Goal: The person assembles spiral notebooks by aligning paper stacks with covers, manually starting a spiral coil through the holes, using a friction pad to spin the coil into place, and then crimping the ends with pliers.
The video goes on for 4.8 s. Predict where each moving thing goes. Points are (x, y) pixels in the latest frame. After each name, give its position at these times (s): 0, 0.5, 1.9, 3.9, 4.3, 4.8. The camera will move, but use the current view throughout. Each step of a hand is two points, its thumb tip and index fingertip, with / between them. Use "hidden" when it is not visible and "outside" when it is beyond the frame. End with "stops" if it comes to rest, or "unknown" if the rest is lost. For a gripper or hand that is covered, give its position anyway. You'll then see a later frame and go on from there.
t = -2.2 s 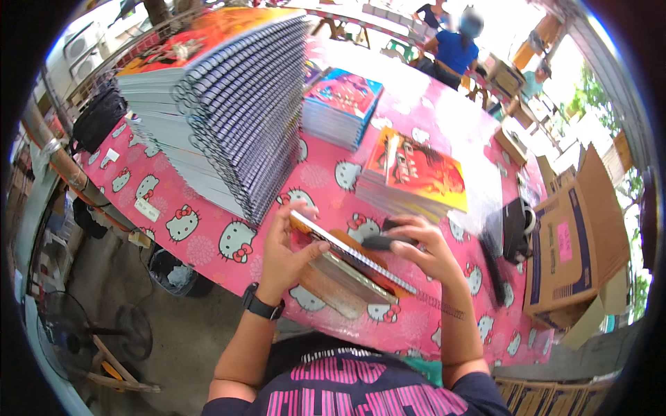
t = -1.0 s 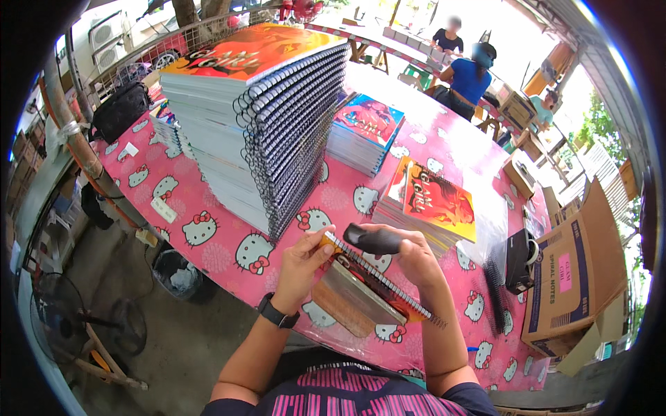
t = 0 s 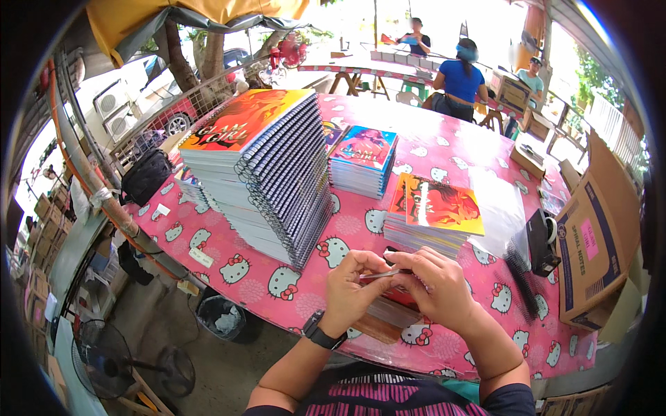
orange Glam Girl notebook: (395, 287) (274, 83) (247, 112) stops
orange Glam Girl notebook: (444, 206) (444, 206) (461, 204) (358, 282) stops
black spiral coil: (393, 272) (353, 95) (277, 116) stops
left hand: (393, 279)/(381, 254) (205, 175)/(188, 151) (313, 263)/(300, 239) (431, 312)/(421, 297) (430, 311)/(424, 294) (431, 313)/(430, 293)
right hand: (400, 280)/(393, 255) (390, 13)/(390, 1) (487, 221)/(492, 217) (448, 310)/(446, 296) (440, 310)/(440, 298) (440, 314)/(439, 285)

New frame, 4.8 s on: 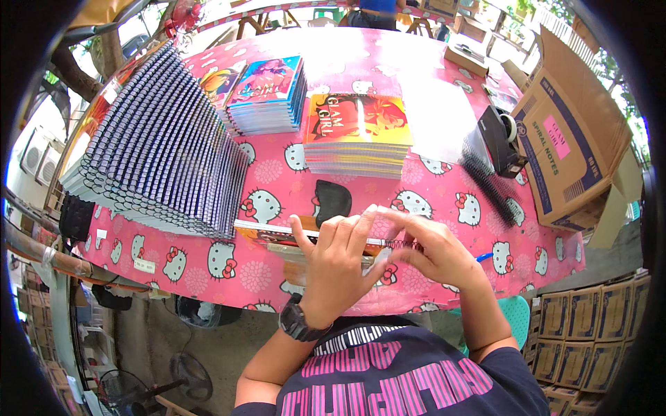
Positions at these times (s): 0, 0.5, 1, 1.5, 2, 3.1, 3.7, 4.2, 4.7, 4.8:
orange Glam Girl notebook: (289, 234) (286, 240) (289, 239) (308, 243) (318, 245) (311, 244) (324, 245) (309, 243) (316, 254) (314, 250)
black friction pad: (332, 199) (330, 205) (363, 212) (402, 251) (374, 236) (323, 226) (298, 209) (332, 209) stops
black spiral coil: (404, 244) (415, 265) (425, 277) (438, 279) (407, 265) (344, 257) (315, 246) (303, 234) (297, 246) (293, 237)
left hand: (385, 253)/(376, 230) (378, 258)/(374, 240) (374, 254)/(370, 245) (359, 264)/(348, 227) (343, 254)/(321, 210) (271, 233)/(262, 211) (269, 236)/(263, 217) (302, 233)/(295, 218) (322, 240)/(285, 202) (325, 238)/(297, 201)
right hand: (396, 253)/(383, 219) (337, 229)/(318, 197) (363, 234)/(352, 210) (402, 253)/(383, 237) (380, 261)/(368, 240) (337, 230)/(320, 231) (303, 213)/(290, 211) (310, 253)/(292, 212) (320, 242)/(297, 224) (318, 239)/(292, 214)

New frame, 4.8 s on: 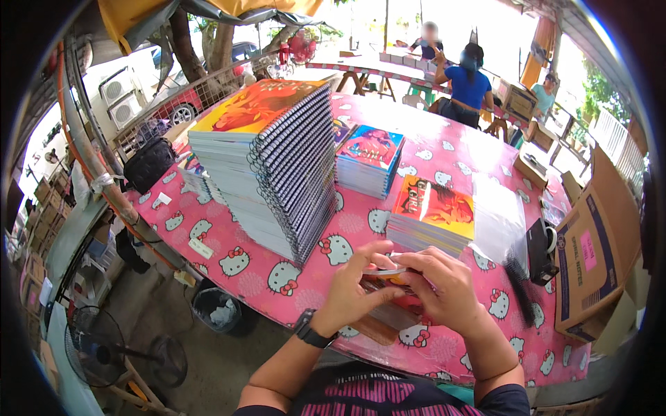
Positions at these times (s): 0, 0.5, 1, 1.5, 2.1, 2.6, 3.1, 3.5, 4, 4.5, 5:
orange Glam Girl notebook: (395, 288) (243, 78) (253, 110) (258, 103) stops
orange Glam Girl notebook: (436, 205) (436, 205) (436, 205) (436, 205) (453, 213) (377, 291) (369, 296) (374, 295) (369, 286) stops
black spiral coil: (393, 271) (195, 69) (290, 119) (291, 109) stops
black spiral coil: hidden hidden hidden hidden hidden hidden hidden (516, 274) (452, 310) stops
left hand: (399, 285)/(391, 251) (194, 101)/(186, 95) (189, 125)/(204, 112) (148, 172)/(149, 153) (362, 242)/(346, 210) (334, 269)/(330, 244) (326, 261)/(332, 253) (336, 260)/(340, 249) (424, 318)/(429, 293) (429, 317)/(433, 295) (432, 313)/(434, 292)
right hand: (402, 281)/(395, 257) (349, 71)/(352, 61) (314, 78)/(315, 76) (400, 141)/(404, 130) (484, 252)/(489, 249) (421, 318)/(433, 300) (489, 277)/(492, 270) (515, 286)/(523, 278) (457, 312)/(452, 300) (446, 317)/(450, 306) (445, 319)/(446, 308)

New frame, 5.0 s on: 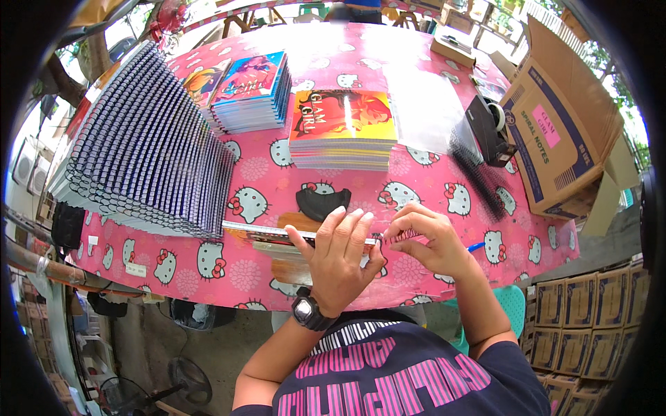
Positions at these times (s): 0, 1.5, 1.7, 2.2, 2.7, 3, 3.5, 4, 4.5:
orange Glam Girl notebook: (286, 235) (278, 235) (276, 234) (288, 239) (293, 244) (298, 238) (292, 249) (292, 244) (297, 240)
black friction pad: (323, 202) (357, 205) (359, 208) (383, 252) (346, 235) (340, 212) (313, 217) (290, 228) (271, 209)
black spiral coil: (402, 236) (412, 264) (415, 264) (430, 276) (404, 265) (384, 244) (355, 249) (330, 245) (300, 238)
left hand: (376, 242)/(368, 217) (368, 251)/(363, 243) (366, 253)/(362, 243) (340, 263)/(326, 217) (318, 255)/(294, 207) (306, 250)/(278, 204) (251, 243)/(232, 218) (241, 230)/(233, 209) (250, 229)/(243, 210)
right hand: (394, 246)/(390, 233) (354, 240)/(347, 202) (351, 236)/(347, 205) (378, 256)/(359, 237) (344, 261)/(333, 235) (331, 225)/(335, 203) (312, 233)/(302, 214) (289, 232)/(281, 215) (275, 216)/(275, 203)

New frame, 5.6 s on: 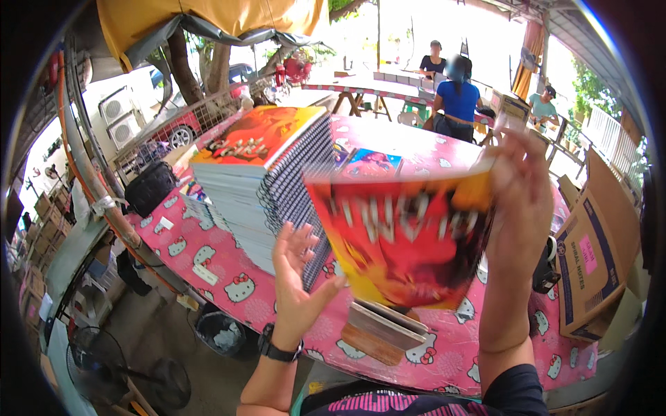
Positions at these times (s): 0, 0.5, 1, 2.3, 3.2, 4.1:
orange Glam Girl notebook: (404, 239) (268, 129) (259, 129) stops
orange Glam Girl notebook: (443, 228) (443, 228) (443, 228) (403, 301) (378, 315) (387, 310)
black spiral coil: (485, 244) (304, 136) stops
black spiral coil: hidden hidden hidden hidden (517, 279) (461, 316)
left hand: (341, 270)/(298, 227) (208, 131)/(212, 127) (162, 204)/(153, 183) (340, 289)/(342, 278) (342, 281)/(343, 279) (438, 345)/(433, 315)
right hand: (496, 161)/(495, 128) (333, 97)/(329, 99) (376, 167)/(385, 145) (423, 339)/(429, 322) (527, 282)/(529, 275) (464, 331)/(458, 306)

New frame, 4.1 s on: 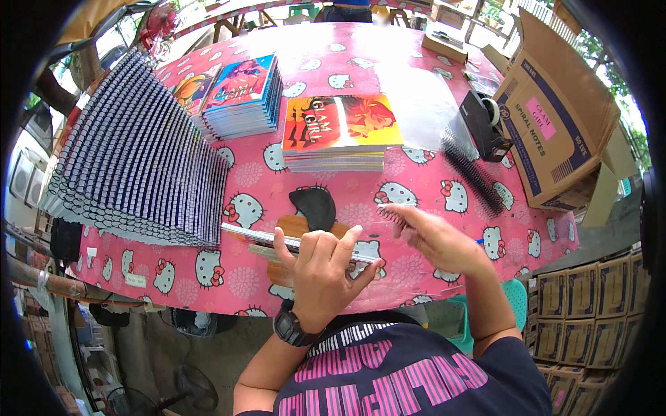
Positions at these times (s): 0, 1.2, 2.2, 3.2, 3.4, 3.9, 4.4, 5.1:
orange Glam Girl notebook: (291, 244) (280, 245) (216, 260) (205, 270) (210, 263) (203, 260) (212, 265) (236, 265)
black friction pad: (314, 207) (314, 207) (324, 209) (372, 256) (373, 250) (335, 250) (316, 232) (291, 214)
black spiral coil: (395, 217) (399, 257) (393, 270) (419, 282) (395, 278) (387, 272) (372, 268) (346, 251)
left hand: (378, 262)/(356, 228) (357, 264)/(360, 249) (372, 257)/(360, 252) (352, 263)/(332, 221) (337, 260)/(316, 216) (333, 261)/(300, 211) (275, 242)/(217, 210) (257, 230)/(240, 206)
right hand: (406, 235)/(386, 206) (395, 264)/(387, 253) (332, 230)/(318, 200) (398, 248)/(369, 238) (395, 254)/(361, 242) (357, 248)/(338, 232) (334, 231)/(322, 220) (315, 217)/(311, 203)

